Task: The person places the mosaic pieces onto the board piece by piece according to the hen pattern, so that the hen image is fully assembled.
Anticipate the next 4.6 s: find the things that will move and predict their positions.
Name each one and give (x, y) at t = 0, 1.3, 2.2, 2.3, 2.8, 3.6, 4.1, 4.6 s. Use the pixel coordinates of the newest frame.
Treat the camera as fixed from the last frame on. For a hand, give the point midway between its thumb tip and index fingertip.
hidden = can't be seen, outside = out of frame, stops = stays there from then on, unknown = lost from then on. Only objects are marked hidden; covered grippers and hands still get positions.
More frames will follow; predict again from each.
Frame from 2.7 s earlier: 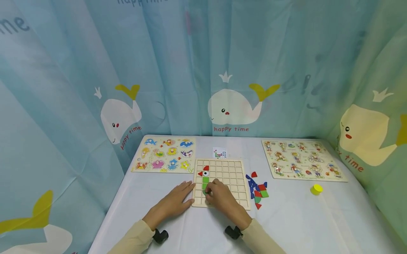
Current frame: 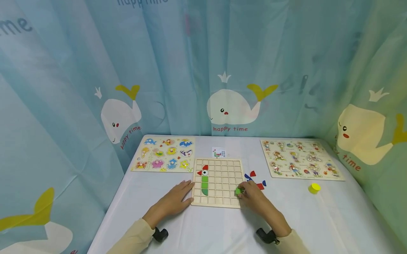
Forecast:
light green square tile: (238, 192) (212, 192) stops
right hand: (247, 193) (219, 194) (254, 192) (260, 194) (264, 194) (272, 198) (269, 200) (268, 200)

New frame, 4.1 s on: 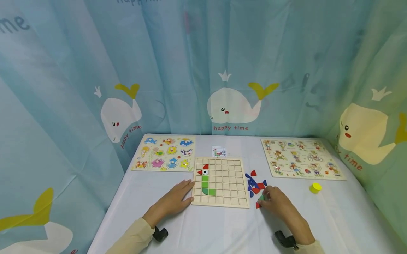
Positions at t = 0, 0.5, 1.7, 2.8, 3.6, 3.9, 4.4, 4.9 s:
green quarter-circle tile: (262, 198) (263, 198) (222, 191) stops
right hand: (269, 200) (268, 199) (227, 194) (227, 195) (233, 192) (256, 197) (266, 207) (263, 205)

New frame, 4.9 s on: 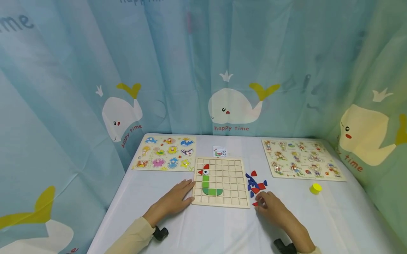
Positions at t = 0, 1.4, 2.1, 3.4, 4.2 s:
red triangle tile: (256, 204) (224, 194) (212, 199) stops
right hand: (263, 205) (231, 197) (219, 201) (231, 189) (257, 176)

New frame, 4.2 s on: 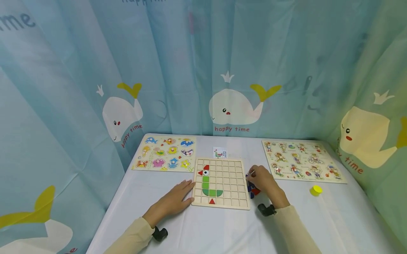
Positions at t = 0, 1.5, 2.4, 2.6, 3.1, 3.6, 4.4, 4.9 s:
red quarter-circle tile: (253, 174) (253, 171) (234, 175) (219, 180) (213, 183) stops
right hand: (257, 177) (262, 174) (241, 177) (228, 182) (220, 186) (218, 185) (219, 186) (222, 186)

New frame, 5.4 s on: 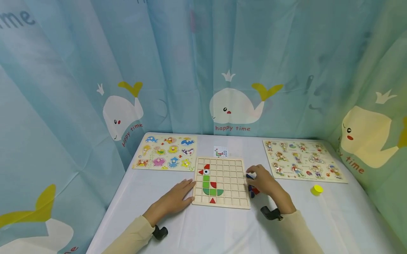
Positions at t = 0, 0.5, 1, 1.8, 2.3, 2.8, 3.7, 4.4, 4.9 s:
red square tile: (262, 188) (262, 189) (262, 193) (238, 183) (222, 182) (220, 185) stops
right hand: (254, 178) (268, 191) (270, 194) (246, 185) (229, 184) (227, 186) (229, 187) (262, 190) (262, 195)

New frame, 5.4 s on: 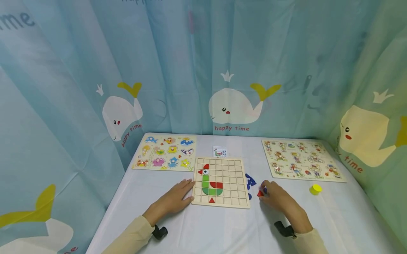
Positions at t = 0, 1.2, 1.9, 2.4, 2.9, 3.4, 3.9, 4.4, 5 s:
red quarter-circle tile: (260, 194) (260, 195) (230, 186) (227, 185) stops
right hand: (269, 196) (266, 197) (237, 188) (233, 188) (235, 188) (240, 183) (256, 177) (255, 174) (256, 172)

